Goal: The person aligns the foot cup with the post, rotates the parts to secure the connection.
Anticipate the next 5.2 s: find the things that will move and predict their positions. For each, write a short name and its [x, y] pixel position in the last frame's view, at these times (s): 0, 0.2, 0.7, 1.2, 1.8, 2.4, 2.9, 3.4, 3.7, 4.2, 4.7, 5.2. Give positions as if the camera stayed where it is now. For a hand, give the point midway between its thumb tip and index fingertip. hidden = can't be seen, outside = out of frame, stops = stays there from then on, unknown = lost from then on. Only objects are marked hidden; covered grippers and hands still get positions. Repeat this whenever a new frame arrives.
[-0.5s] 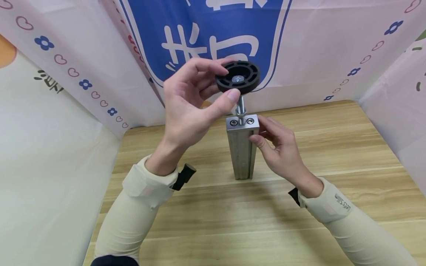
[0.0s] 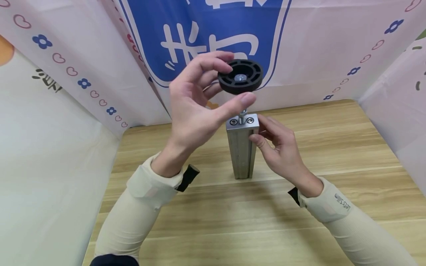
left hand: [231, 86] [232, 86] [228, 82] [229, 84] [230, 83] [231, 82] [234, 84] [232, 79] [238, 80] [234, 77] [233, 81] [238, 77]

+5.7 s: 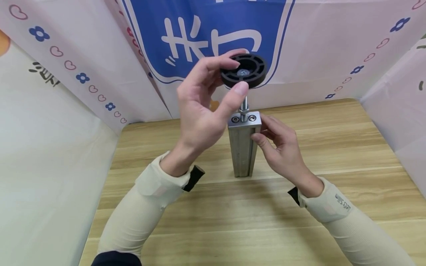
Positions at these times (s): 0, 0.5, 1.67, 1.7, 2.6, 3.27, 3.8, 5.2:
left hand: [233, 77] [240, 77] [237, 74] [236, 73] [241, 79] [232, 74] [242, 78] [240, 79]

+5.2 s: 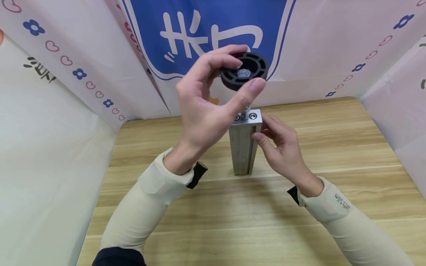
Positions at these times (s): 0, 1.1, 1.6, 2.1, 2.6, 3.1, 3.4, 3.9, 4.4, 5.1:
left hand: [242, 76] [243, 77] [235, 72] [227, 71] [241, 75] [229, 73] [228, 70] [240, 75] stops

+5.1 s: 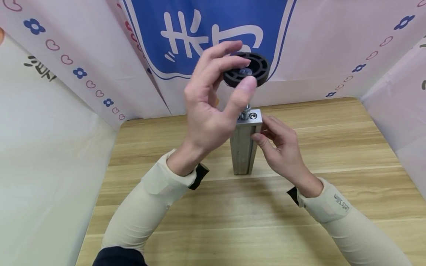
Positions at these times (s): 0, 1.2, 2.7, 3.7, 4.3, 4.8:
left hand: [242, 74] [243, 73] [244, 74] [227, 71] [232, 73] [225, 72]

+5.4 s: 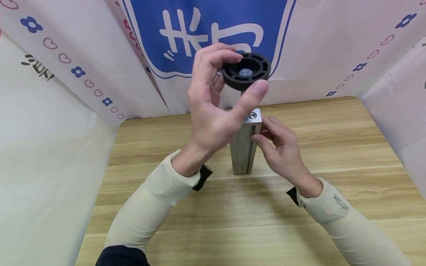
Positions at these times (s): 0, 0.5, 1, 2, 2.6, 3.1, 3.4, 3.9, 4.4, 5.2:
left hand: [244, 73] [230, 68] [237, 68] [225, 70] [236, 67] [227, 69] [233, 69] [236, 68] [225, 70] [234, 71]

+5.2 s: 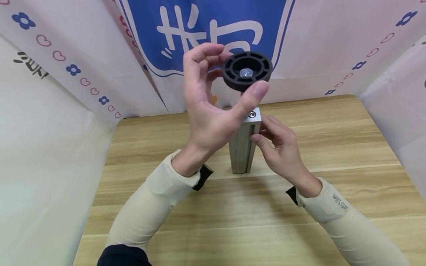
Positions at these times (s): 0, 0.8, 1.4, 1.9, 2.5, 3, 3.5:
left hand: [234, 70] [216, 68] [231, 70] [219, 67] [211, 65] [235, 69] [224, 73]

